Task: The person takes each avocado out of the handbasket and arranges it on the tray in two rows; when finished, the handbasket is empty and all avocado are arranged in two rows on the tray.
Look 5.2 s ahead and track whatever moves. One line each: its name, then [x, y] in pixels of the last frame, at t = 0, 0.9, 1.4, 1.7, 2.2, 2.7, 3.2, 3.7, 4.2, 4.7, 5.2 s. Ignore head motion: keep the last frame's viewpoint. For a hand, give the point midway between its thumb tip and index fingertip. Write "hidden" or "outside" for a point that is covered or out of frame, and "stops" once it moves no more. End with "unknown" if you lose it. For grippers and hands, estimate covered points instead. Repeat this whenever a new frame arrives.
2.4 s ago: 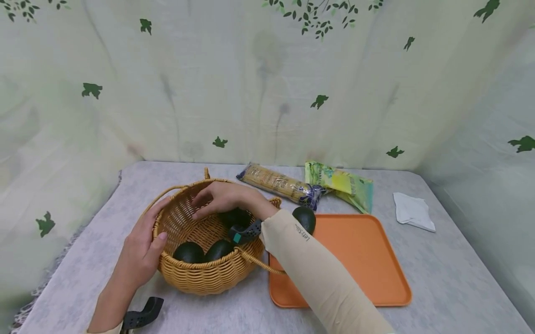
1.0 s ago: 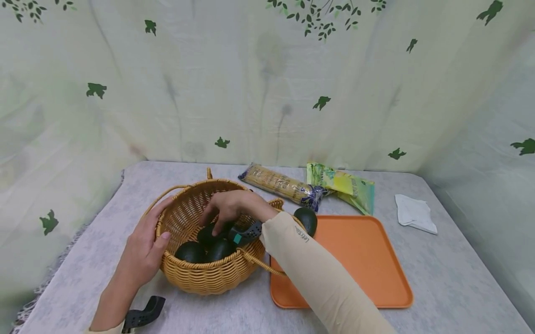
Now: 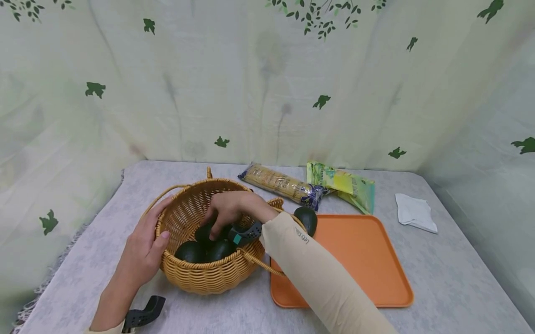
dark green avocado: [210, 232] [201, 222] [203, 221] [203, 222] [208, 219] [215, 217] [225, 215] [242, 213] [260, 212] [274, 209] [292, 205]
right hand: [198, 231] [187, 218] [190, 216] [191, 216] [197, 214] [206, 212] [220, 209] [237, 208] [256, 207] [271, 205] [291, 201]

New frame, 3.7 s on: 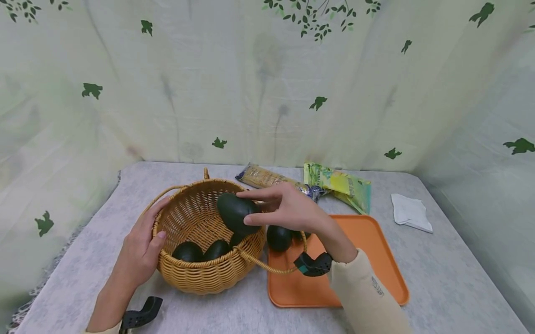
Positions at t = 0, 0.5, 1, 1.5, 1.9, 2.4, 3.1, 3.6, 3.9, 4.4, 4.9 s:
dark green avocado: [239, 213] [257, 212] [270, 209] [288, 204] [302, 203] [317, 202] [326, 211] [328, 220] stops
right hand: [235, 208] [254, 207] [268, 205] [288, 201] [300, 200] [313, 198] [322, 206] [320, 213] stops

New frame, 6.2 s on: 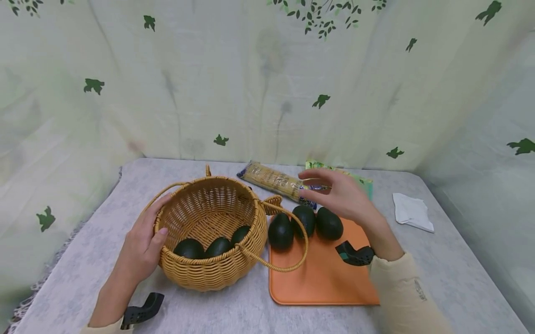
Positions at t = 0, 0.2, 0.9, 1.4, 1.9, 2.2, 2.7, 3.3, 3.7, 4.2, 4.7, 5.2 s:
right hand: [291, 186] [279, 183] [240, 187] [219, 197] [204, 206] [197, 210] [193, 214] [193, 229] [196, 236] [198, 244] [197, 248] [201, 250]

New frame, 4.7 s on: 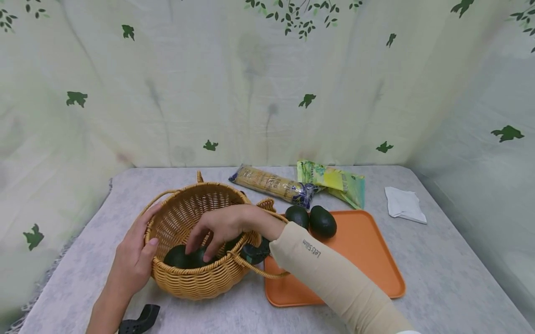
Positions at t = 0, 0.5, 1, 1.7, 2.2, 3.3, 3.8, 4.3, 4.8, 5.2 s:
dark green avocado: [201, 258] [208, 256] [204, 255] [201, 253] [205, 246] [222, 229] [235, 225] [255, 222] [280, 227] [288, 229]
right hand: [188, 257] [193, 258] [190, 252] [188, 247] [196, 238] [220, 214] [236, 212] [257, 210] [284, 214] [294, 218]

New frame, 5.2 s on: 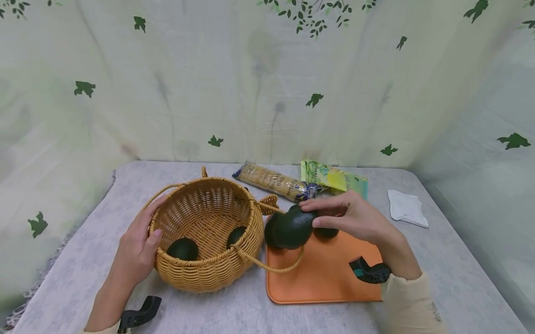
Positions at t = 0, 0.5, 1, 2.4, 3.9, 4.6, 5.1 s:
dark green avocado: [293, 227] [316, 232] [323, 242] [293, 265] [280, 273] stops
right hand: [299, 216] [319, 221] [324, 230] [293, 250] [280, 254] [299, 238] [296, 221]

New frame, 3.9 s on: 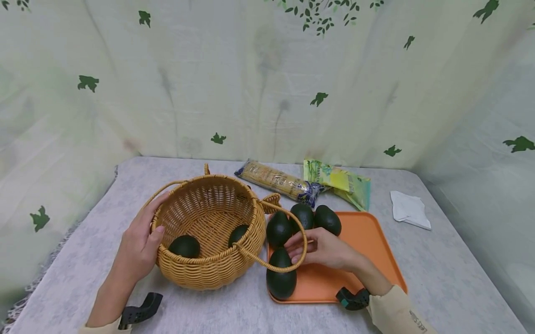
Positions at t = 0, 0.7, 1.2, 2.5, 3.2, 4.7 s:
right hand: [282, 254] [301, 238] [299, 221] [242, 200] [213, 200] [171, 220]

